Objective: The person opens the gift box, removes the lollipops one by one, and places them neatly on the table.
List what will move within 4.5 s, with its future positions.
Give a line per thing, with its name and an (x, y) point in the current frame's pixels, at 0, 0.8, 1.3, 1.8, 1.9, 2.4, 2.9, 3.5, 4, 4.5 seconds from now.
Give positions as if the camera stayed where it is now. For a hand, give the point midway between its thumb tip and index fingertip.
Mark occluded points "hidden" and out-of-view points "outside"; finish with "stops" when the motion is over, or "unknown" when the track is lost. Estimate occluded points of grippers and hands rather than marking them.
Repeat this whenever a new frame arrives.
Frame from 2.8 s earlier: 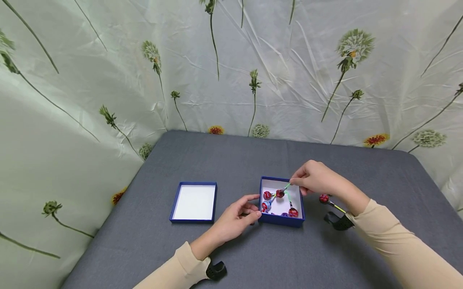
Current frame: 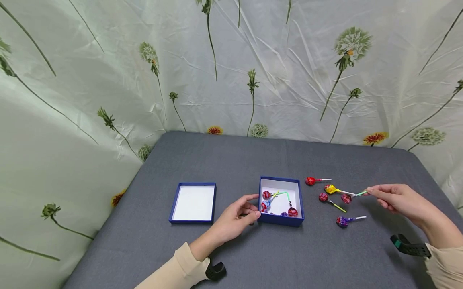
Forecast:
red lollipop with green stick: (349, 198) (355, 205) stops
right hand: (367, 193) (372, 203) (373, 205) (375, 203) (376, 202) (374, 189) (353, 176) (319, 173) (298, 181) (283, 187)

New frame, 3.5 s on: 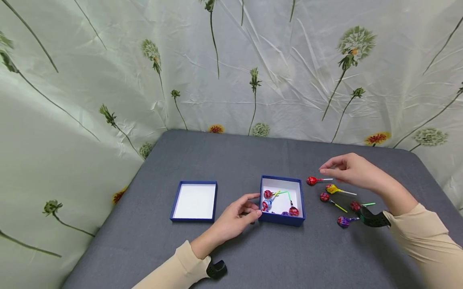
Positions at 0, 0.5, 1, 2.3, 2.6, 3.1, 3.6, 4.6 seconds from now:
right hand: (321, 173) (300, 181) (285, 186) (278, 195) stops

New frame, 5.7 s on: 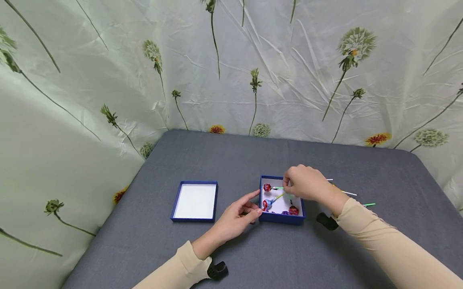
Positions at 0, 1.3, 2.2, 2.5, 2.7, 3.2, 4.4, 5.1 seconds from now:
red lollipop with green stick: (270, 188) (283, 179) (308, 182) (313, 185) (314, 188) (317, 197) (315, 202) (315, 202)
right hand: (286, 190) (299, 185) (325, 192) (329, 195) (330, 199) (331, 207) (329, 215) (327, 216)

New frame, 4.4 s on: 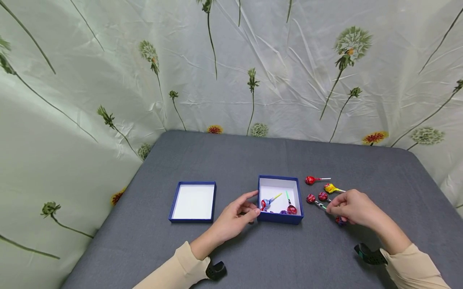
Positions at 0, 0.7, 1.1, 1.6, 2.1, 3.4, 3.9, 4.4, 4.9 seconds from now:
right hand: (327, 213) (325, 215) (325, 213) (322, 205) (315, 196) (289, 188) (282, 189) (278, 192) (276, 194)

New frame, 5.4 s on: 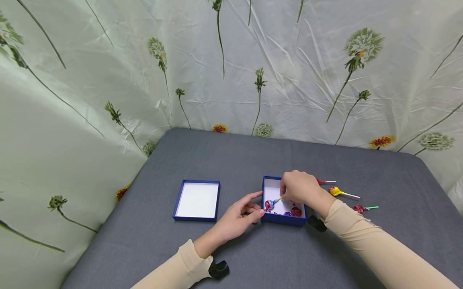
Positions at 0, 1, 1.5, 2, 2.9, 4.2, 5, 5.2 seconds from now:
blue lollipop with yellow stick: (272, 203) (272, 203) (269, 201) (269, 199) (269, 199) (275, 196) (280, 192) (284, 190)
right hand: (281, 199) (285, 195) (281, 194) (284, 196) (289, 194) (287, 186) (295, 183) (300, 182)

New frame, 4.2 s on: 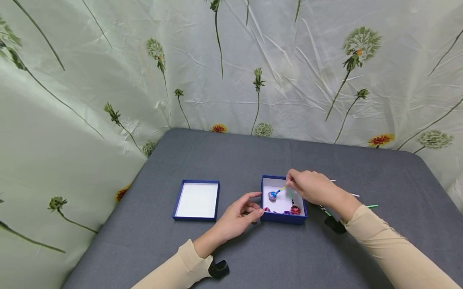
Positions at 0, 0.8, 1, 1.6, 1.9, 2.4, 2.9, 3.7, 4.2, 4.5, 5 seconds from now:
blue lollipop with yellow stick: (274, 195) (279, 191) (282, 189) (299, 186) (311, 187) (333, 191) (358, 193) (375, 192) (370, 193) (366, 191) (364, 191)
right hand: (286, 185) (294, 182) (299, 181) (319, 178) (333, 180) (358, 185) (384, 191) (406, 196) (396, 204) (392, 205) (385, 207)

